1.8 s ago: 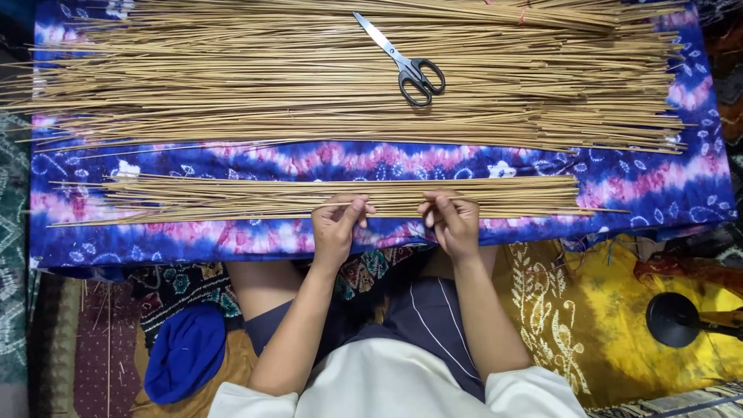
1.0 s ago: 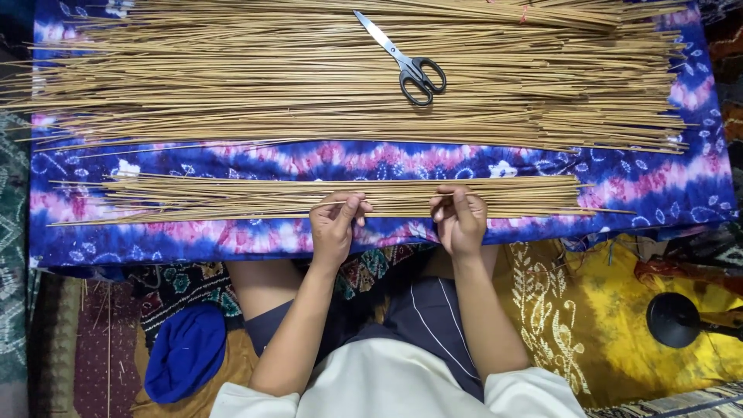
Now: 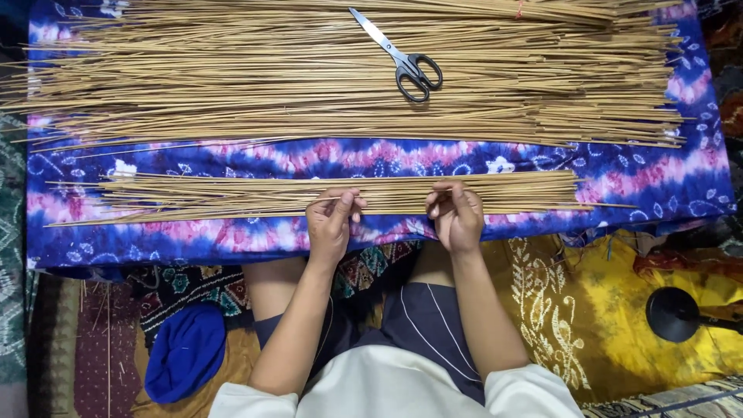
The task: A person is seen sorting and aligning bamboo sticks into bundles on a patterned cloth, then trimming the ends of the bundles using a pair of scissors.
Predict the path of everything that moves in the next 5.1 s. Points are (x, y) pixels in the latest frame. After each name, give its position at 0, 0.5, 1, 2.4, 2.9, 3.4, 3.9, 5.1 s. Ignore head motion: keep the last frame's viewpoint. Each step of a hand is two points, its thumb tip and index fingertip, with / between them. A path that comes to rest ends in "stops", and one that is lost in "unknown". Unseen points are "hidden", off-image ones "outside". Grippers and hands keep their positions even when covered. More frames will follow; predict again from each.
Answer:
thin bamboo stick: (302, 199) (307, 199) (311, 196) (313, 199) (317, 199) (313, 201) (311, 202) (319, 198)

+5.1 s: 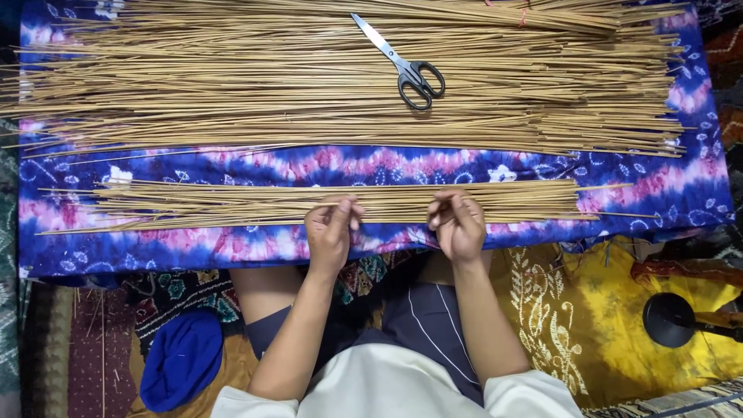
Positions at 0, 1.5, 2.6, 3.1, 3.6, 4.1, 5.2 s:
thin bamboo stick: (319, 204) (315, 207) (317, 198) (325, 203) (323, 201) (318, 200) (299, 204)
right hand: (459, 196)/(440, 195) (454, 195)/(436, 196) (464, 192)/(447, 190) (451, 192)/(436, 194) (457, 191)/(441, 188) (449, 192)/(440, 188) (427, 210)/(413, 217)

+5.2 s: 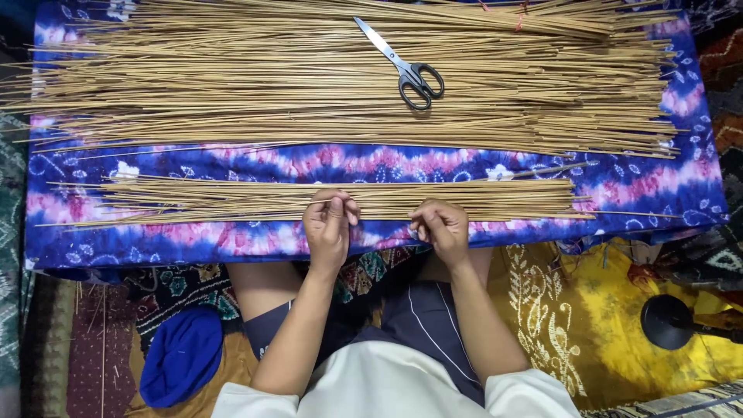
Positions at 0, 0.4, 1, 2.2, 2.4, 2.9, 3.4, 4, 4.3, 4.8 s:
thin bamboo stick: hidden hidden hidden hidden hidden hidden (318, 137) (309, 169) (304, 159) (286, 207)
left hand: (336, 198)/(345, 196) (325, 204)/(335, 206) (334, 222)/(348, 244) (336, 207)/(332, 190) (342, 202)/(339, 186) (351, 133)/(355, 132) (351, 128)/(351, 134) (355, 182)/(367, 177) (344, 208)/(322, 208) (350, 195)/(361, 197)
right hand: (426, 209)/(412, 215) (458, 215)/(454, 211) (466, 195)/(461, 191) (466, 197)/(464, 191) (474, 190)/(471, 186) (454, 142)/(452, 130) (463, 135)/(462, 132) (464, 169)/(447, 149) (495, 169)/(475, 173) (452, 189)/(433, 194)

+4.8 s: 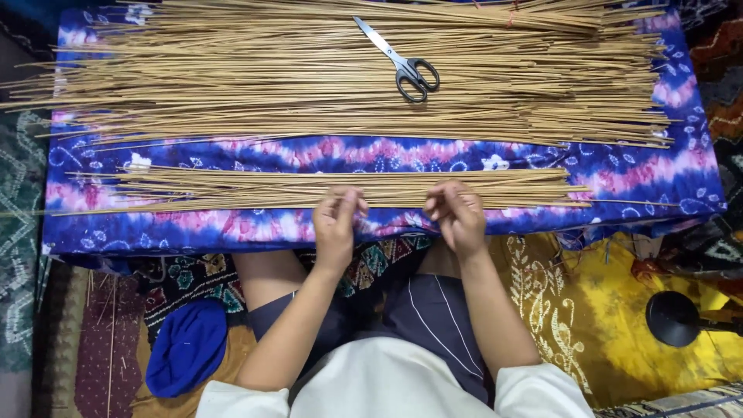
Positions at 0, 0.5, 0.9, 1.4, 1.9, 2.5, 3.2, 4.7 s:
thin bamboo stick: (290, 200) (300, 199) (328, 181) (312, 181) (317, 184) (321, 190) (319, 184) (311, 182)
left hand: (352, 188)/(363, 191) (365, 187)/(374, 190) (338, 175)/(351, 176) (349, 174)/(363, 173) (351, 176)/(361, 176) (355, 182)/(361, 181) (349, 178)/(358, 179) (346, 177)/(358, 173)
right hand: (452, 185)/(434, 190) (449, 184)/(435, 188) (502, 163)/(483, 165) (462, 165)/(447, 168) (466, 170)/(449, 174) (464, 173)/(450, 173) (461, 176)/(449, 175) (453, 178)/(443, 176)

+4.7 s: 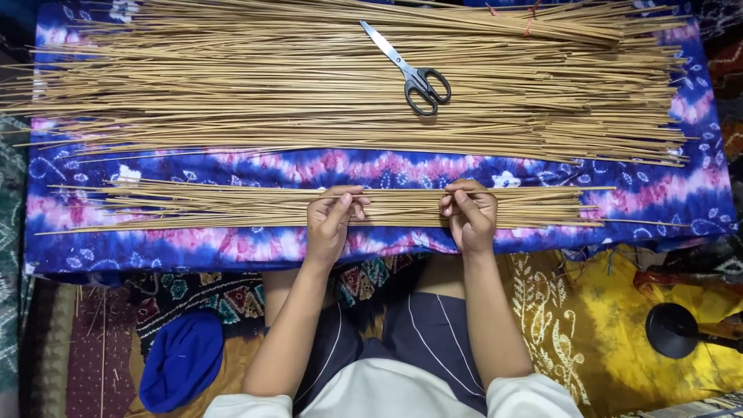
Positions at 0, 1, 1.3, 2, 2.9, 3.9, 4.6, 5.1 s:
thin bamboo stick: (311, 196) (320, 197) (333, 194) (324, 197) (313, 190) (304, 197) (316, 192) (314, 192)
left hand: (349, 193)/(361, 188) (353, 193)/(363, 192) (347, 190)/(357, 189) (353, 192)/(363, 191) (333, 187)/(348, 185) (352, 191)/(362, 190) (346, 191)/(356, 186) (335, 189)/(347, 187)
right hand: (459, 192)/(449, 190) (460, 193)/(447, 190) (478, 194)/(458, 192) (459, 191)/(447, 193) (470, 189)/(457, 186) (464, 189)/(446, 192) (483, 191)/(469, 188) (494, 187)/(475, 187)

